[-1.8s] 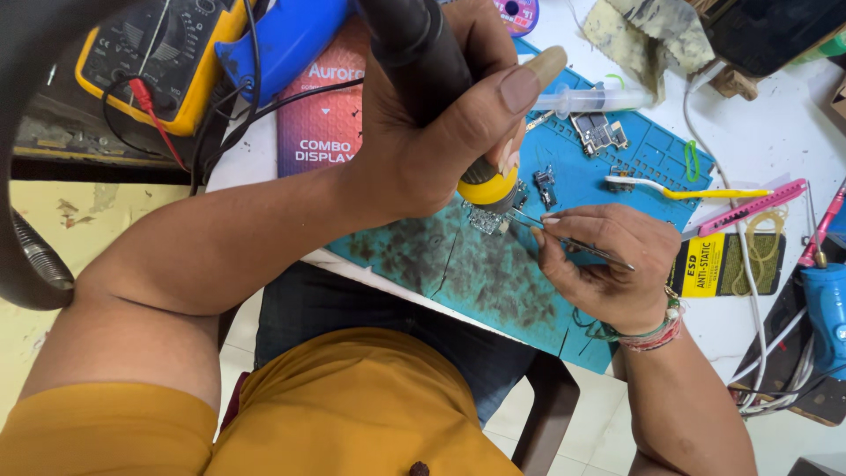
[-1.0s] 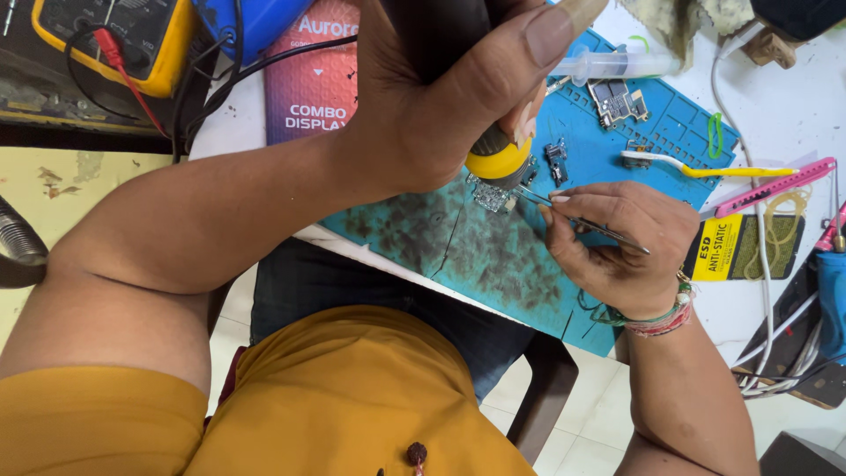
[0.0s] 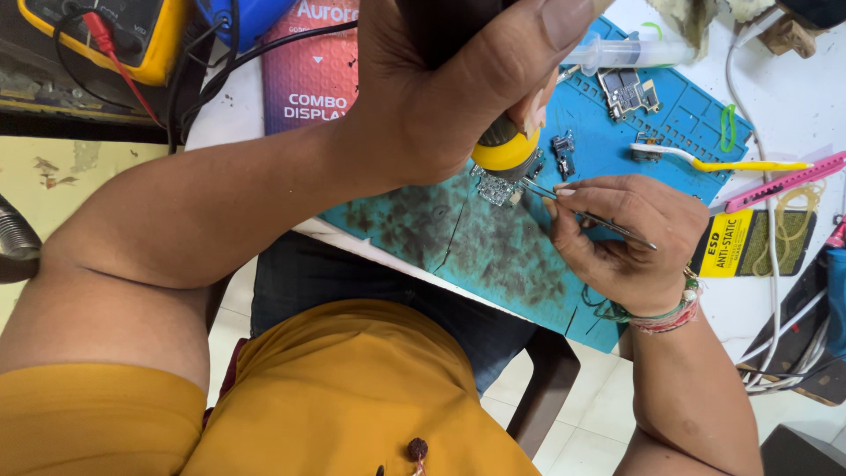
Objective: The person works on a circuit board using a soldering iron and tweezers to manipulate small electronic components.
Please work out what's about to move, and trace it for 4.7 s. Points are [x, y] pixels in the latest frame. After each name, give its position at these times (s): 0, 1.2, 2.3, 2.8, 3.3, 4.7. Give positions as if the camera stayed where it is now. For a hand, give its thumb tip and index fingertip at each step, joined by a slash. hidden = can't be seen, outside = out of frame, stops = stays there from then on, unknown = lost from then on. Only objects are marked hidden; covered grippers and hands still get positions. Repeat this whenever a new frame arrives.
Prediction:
black and yellow hot air gun: [472, 58] [467, 59] [468, 62] [465, 62] [466, 63] [456, 67]
metal tweezers: [588, 214] [587, 213] [588, 214] [586, 215] [584, 215] [609, 209]
left hand: [541, 28]/[538, 95] [528, 37]/[520, 100] [530, 33]/[519, 103] stops
right hand: [561, 201]/[572, 195] [558, 201]/[571, 195] [561, 202]/[570, 196] [559, 202]/[569, 196] [556, 201]/[567, 195] [581, 191]/[590, 191]

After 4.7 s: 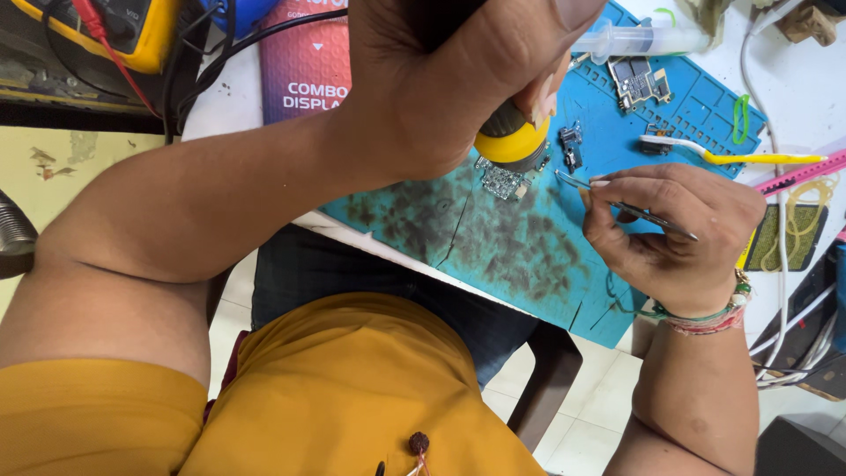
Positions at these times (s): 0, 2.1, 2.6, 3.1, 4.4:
metal tweezers: [627, 206] [659, 195] [705, 177] [722, 204] [548, 238]
small round tin with blue rim: hidden hidden hidden [520, 99] [450, 203]
right hand: [597, 187]/[608, 187] [627, 173]/[652, 160] [673, 148]/[699, 138] [682, 163]/[711, 148] [520, 216]/[537, 217]

